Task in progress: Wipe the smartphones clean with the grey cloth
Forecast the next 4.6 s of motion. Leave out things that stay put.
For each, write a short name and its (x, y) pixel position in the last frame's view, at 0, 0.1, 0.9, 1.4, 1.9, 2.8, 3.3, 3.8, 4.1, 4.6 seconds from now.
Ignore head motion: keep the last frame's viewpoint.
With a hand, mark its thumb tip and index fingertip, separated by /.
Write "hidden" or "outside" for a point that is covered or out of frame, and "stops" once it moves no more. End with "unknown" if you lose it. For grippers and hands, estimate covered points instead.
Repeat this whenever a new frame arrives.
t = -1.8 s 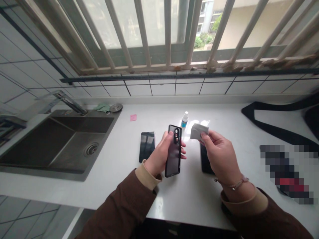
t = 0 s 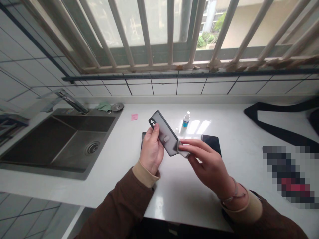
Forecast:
translucent black phone case: (165, 134) (166, 134) (153, 135) (179, 157) (172, 149) (180, 166) (173, 151) (170, 148) (176, 153) (163, 143)
grey cloth: (183, 151) (186, 147) (174, 161) (202, 128) (175, 149) (187, 137) (170, 158) (187, 149) (175, 150) (169, 164)
left hand: (159, 124)/(159, 126) (161, 124)/(160, 124) (150, 131)/(144, 122) (175, 131)/(186, 130) (163, 127)/(169, 124) (181, 137)/(193, 146) (166, 130)/(175, 129) (161, 128)/(171, 124) (168, 130)/(178, 128) (154, 127)/(165, 123)
right hand: (190, 153)/(180, 148) (191, 149)/(182, 145) (177, 159)/(170, 156) (204, 138)/(202, 125) (186, 157)/(172, 150) (196, 145)/(187, 133) (180, 168)/(164, 160) (197, 150)/(189, 142) (186, 157)/(173, 150) (178, 174)/(165, 173)

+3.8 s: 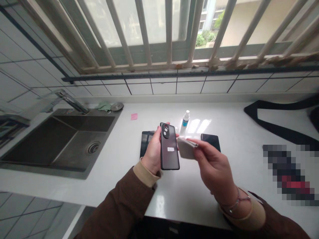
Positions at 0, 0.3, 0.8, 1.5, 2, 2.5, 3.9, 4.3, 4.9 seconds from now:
translucent black phone case: (169, 147) (175, 152) (162, 142) (170, 148) (167, 144) (171, 146) (173, 155) (173, 156) (171, 149)
grey cloth: (186, 148) (174, 149) (167, 163) (174, 148) (178, 164) (168, 163) (182, 156) (197, 143) (209, 140)
left hand: (160, 127)/(170, 124) (167, 129)/(177, 128) (153, 126)/(164, 123) (165, 127)/(175, 124) (160, 125)/(171, 124) (164, 127)/(174, 126) (165, 140)/(173, 132) (163, 141)/(168, 138) (200, 174)/(205, 161)
right hand: (195, 149)/(188, 141) (185, 156)/(172, 149) (177, 173)/(164, 172) (184, 156)/(172, 151) (187, 166)/(175, 160) (177, 170)/(164, 168) (186, 152)/(181, 151) (201, 140)/(198, 142) (213, 136)/(212, 141)

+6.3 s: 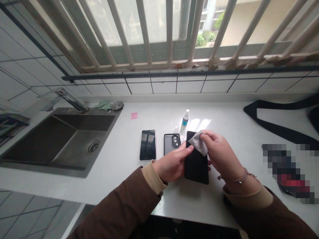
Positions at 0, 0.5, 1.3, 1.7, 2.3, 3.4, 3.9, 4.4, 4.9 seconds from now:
grey cloth: (198, 143) (196, 139) (197, 140) (191, 136) (172, 155) (184, 137) (173, 151) (185, 136) (176, 147)
grey-backed smartphone with barcode sticker: (196, 159) (178, 144) (179, 149) (185, 162) (172, 148) (182, 159) (171, 143) (182, 158) (170, 142)
left hand: (194, 146)/(201, 142) (182, 137)/(185, 134) (179, 134)/(190, 135) (176, 136)/(200, 154) (160, 130)/(181, 139) (179, 135)/(190, 134) (160, 128)/(179, 134) (178, 134)/(193, 146) (160, 129)/(177, 131)
right hand: (199, 135)/(196, 140) (202, 133)/(195, 134) (196, 134)/(190, 135) (195, 140)/(188, 132) (182, 160)/(167, 155) (192, 149)/(180, 135) (183, 158)/(168, 152) (194, 144)/(183, 133) (185, 154)/(172, 147)

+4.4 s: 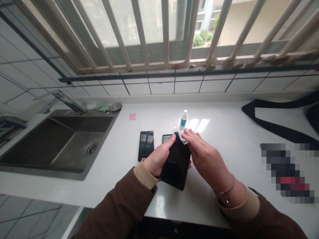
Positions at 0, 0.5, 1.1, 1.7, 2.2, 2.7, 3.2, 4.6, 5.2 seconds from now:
grey cloth: (183, 137) (173, 149) (172, 148) (176, 156) (179, 143) (181, 152) (173, 149) (182, 149) (191, 138)
grey-backed smartphone with barcode sticker: (177, 162) (168, 145) (162, 142) (160, 142) (171, 144) (156, 138) (165, 142) (175, 144) (171, 146)
left hand: (176, 136)/(191, 147) (158, 130)/(174, 132) (148, 129)/(160, 125) (145, 128)/(158, 125) (157, 128)/(169, 123) (137, 128)/(150, 120) (152, 128)/(164, 123) (177, 133)/(171, 127) (161, 128)/(179, 129)
right hand: (191, 145)/(181, 135) (182, 155)/(170, 149) (181, 155)/(170, 147) (184, 156)/(174, 152) (185, 150)/(175, 141) (185, 149)/(176, 145) (182, 156)/(169, 150) (186, 145)/(179, 145) (195, 138)/(190, 136)

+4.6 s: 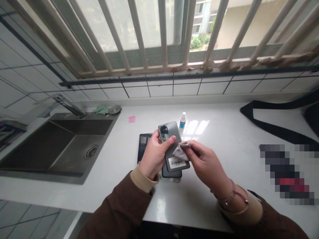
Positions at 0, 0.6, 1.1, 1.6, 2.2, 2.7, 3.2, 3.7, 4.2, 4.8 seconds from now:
grey cloth: (181, 151) (190, 141) (180, 143) (183, 155) (177, 147) (190, 150) (171, 156) (170, 180) (185, 139) (183, 158)
grey-backed smartphone with barcode sticker: (173, 147) (170, 149) (178, 163) (174, 157) (176, 160) (177, 162) (177, 161) (169, 153) (176, 163) (170, 153)
left hand: (176, 136)/(170, 130) (160, 130)/(177, 131) (176, 138)/(192, 143) (169, 134)/(186, 141) unknown
right hand: (185, 147)/(178, 147) (194, 140)/(188, 138) (187, 152)/(177, 141) (189, 155)/(180, 148) (185, 154)/(174, 147) (195, 149)/(187, 143) (180, 161)/(167, 155) (180, 179)/(167, 178) (192, 147)/(182, 135) (190, 156)/(180, 151)

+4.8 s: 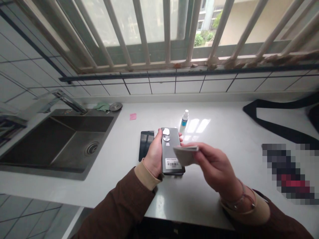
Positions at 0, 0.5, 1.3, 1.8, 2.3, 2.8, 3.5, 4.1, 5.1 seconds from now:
grey cloth: (186, 155) (177, 146) (198, 134) (182, 164) (192, 138) (178, 160) (190, 157) (200, 136) (202, 137)
grey-backed smartphone with barcode sticker: (172, 151) (175, 155) (171, 151) (161, 141) (173, 158) (168, 145) (161, 141) (163, 141) (187, 149)
left hand: (162, 130)/(181, 135) (168, 132)/(186, 136) (163, 128)/(182, 133) (150, 127)/(167, 123) (170, 131)/(188, 141) (159, 129)/(175, 132) (148, 128)/(163, 126) (150, 123)/(159, 121) (182, 137)/(176, 123)
right hand: (193, 154)/(182, 148) (186, 153)/(173, 146) (202, 144)/(194, 131) (192, 164)/(178, 161) (197, 145)/(190, 132) (186, 165)/(174, 155) (195, 149)/(185, 147) (205, 131)/(206, 127) (191, 139)/(176, 142)

